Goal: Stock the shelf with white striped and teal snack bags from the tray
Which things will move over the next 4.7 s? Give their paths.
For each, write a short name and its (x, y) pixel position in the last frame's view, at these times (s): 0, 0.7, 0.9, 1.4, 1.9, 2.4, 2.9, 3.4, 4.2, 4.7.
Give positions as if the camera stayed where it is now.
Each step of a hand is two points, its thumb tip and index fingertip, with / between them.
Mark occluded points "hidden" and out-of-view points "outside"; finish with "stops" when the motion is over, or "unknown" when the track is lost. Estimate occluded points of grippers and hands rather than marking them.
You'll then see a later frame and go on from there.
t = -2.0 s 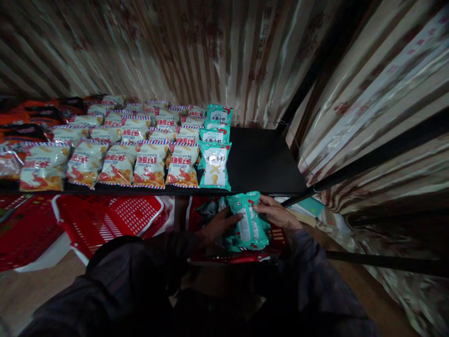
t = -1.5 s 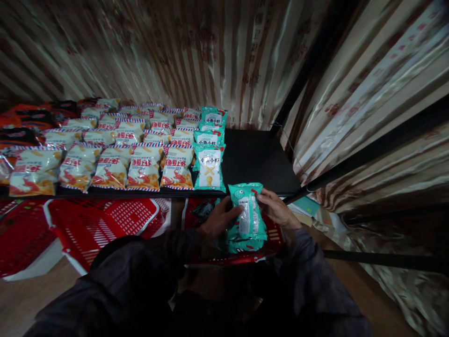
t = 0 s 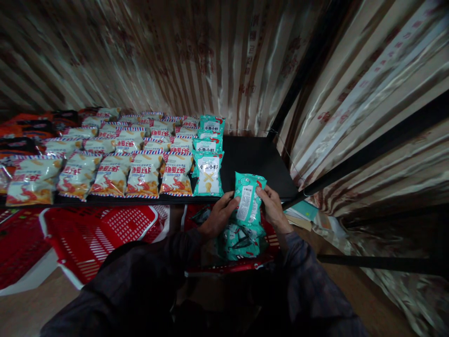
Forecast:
teal snack bag: (248, 199) (248, 200) (247, 199) (246, 195) (244, 189) (245, 185) (243, 186) (242, 186) (243, 188) (246, 189)
left hand: (242, 197)/(244, 194) (243, 203)/(244, 203) (242, 203)/(243, 204) (241, 198)/(243, 198) (240, 193)/(241, 192) (243, 197)/(241, 180) (236, 195)/(239, 182) (233, 195)/(230, 178) (231, 198)/(236, 183) (234, 201)/(238, 186)
right hand: (256, 188)/(250, 187) (255, 188)/(251, 187) (255, 188)/(250, 187) (256, 190)/(250, 184) (253, 197)/(249, 181) (253, 195)/(252, 179) (250, 196)/(250, 180) (249, 196)/(250, 179) (250, 198)/(251, 181) (253, 199)/(253, 181)

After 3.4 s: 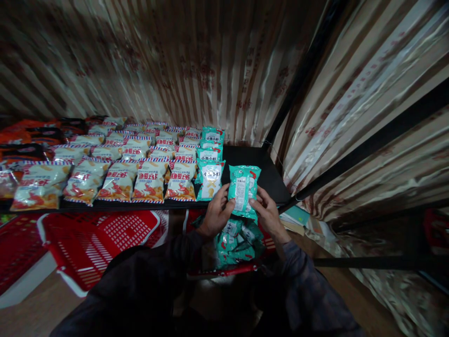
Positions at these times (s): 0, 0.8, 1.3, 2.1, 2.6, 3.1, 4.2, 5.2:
teal snack bag: (243, 191) (244, 192) (246, 194) (246, 197) (240, 198) (240, 199) (244, 209) (242, 217)
left hand: (235, 200)/(231, 184) (234, 202)/(237, 188) (236, 205)/(239, 191) (234, 202)/(237, 194) (234, 196)/(239, 199) (242, 204)/(243, 202) (241, 214)/(245, 204) (238, 199)/(239, 202)
right hand: (249, 200)/(249, 185) (250, 202)/(250, 186) (253, 202)/(252, 187) (261, 203)/(254, 189) (253, 207)/(247, 193) (250, 210)/(245, 195) unknown

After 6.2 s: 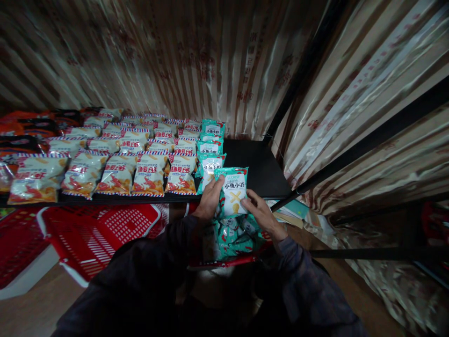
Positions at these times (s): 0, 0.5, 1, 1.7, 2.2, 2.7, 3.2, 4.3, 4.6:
teal snack bag: (232, 191) (240, 185) (240, 184) (248, 171) (244, 168) (244, 168) (246, 166) (254, 166) (256, 167)
right hand: (241, 200)/(237, 193) (246, 195)/(243, 187) (247, 193)/(243, 186) (253, 179)/(249, 174) (247, 184)/(250, 171) (250, 183)/(257, 169) (254, 181)/(255, 173) (264, 179)/(260, 169) (261, 181)/(260, 169)

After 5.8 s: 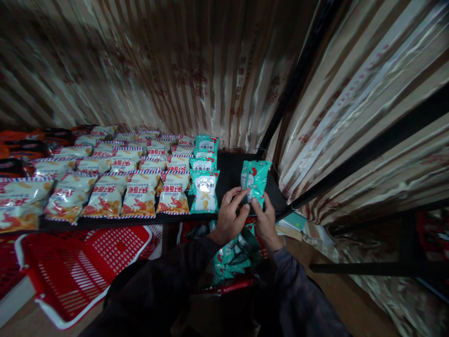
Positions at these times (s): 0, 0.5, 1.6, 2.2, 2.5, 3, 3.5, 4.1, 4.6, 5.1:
teal snack bag: (255, 184) (249, 182) (238, 178) (235, 155) (232, 152) (227, 153) stops
left hand: (246, 205)/(249, 190) (250, 205)/(243, 186) (233, 188)/(230, 182) (237, 171)/(230, 159) (236, 162)/(231, 155) (230, 162)/(226, 158) stops
right hand: (252, 199)/(252, 190) (255, 200)/(253, 187) (246, 189)/(245, 184) (239, 164)/(240, 162) (234, 160)/(235, 159) (231, 161)/(230, 159) (229, 161)/(230, 155) stops

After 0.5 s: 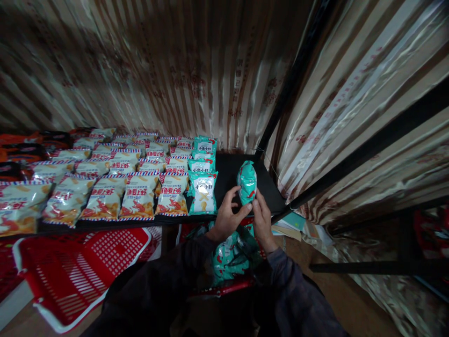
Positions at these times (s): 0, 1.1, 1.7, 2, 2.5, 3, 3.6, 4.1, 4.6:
teal snack bag: (247, 183) (237, 179) (234, 156) (230, 153) (225, 154) stops
left hand: (249, 206)/(241, 188) (232, 189)/(229, 183) (235, 172)/(229, 160) (234, 163)/(229, 157) (229, 163)/(225, 159) stops
right hand: (253, 201)/(251, 188) (245, 190)/(244, 185) (238, 166)/(238, 164) (233, 161)/(234, 160) (229, 162)/(229, 161) (228, 163)/(229, 156) stops

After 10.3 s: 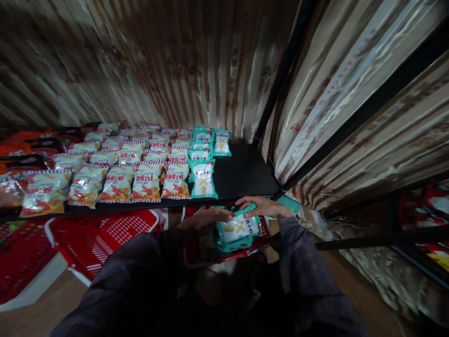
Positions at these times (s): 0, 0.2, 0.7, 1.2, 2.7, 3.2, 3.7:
teal snack bag: (238, 227) (240, 220) (242, 201) (241, 198) (240, 184) (238, 185) (243, 184)
left hand: (233, 219)/(236, 220) (233, 214)/(237, 213) (235, 204)/(236, 197) (243, 194)/(240, 194) (239, 183)/(238, 182) (235, 185)/(236, 184) (233, 187)/(226, 173)
right hand: (244, 219)/(235, 207) (245, 208)/(239, 198) (253, 187)/(250, 190) (245, 180)/(245, 186) (246, 184)/(240, 183) (248, 183)/(242, 189) (254, 181)/(248, 184)

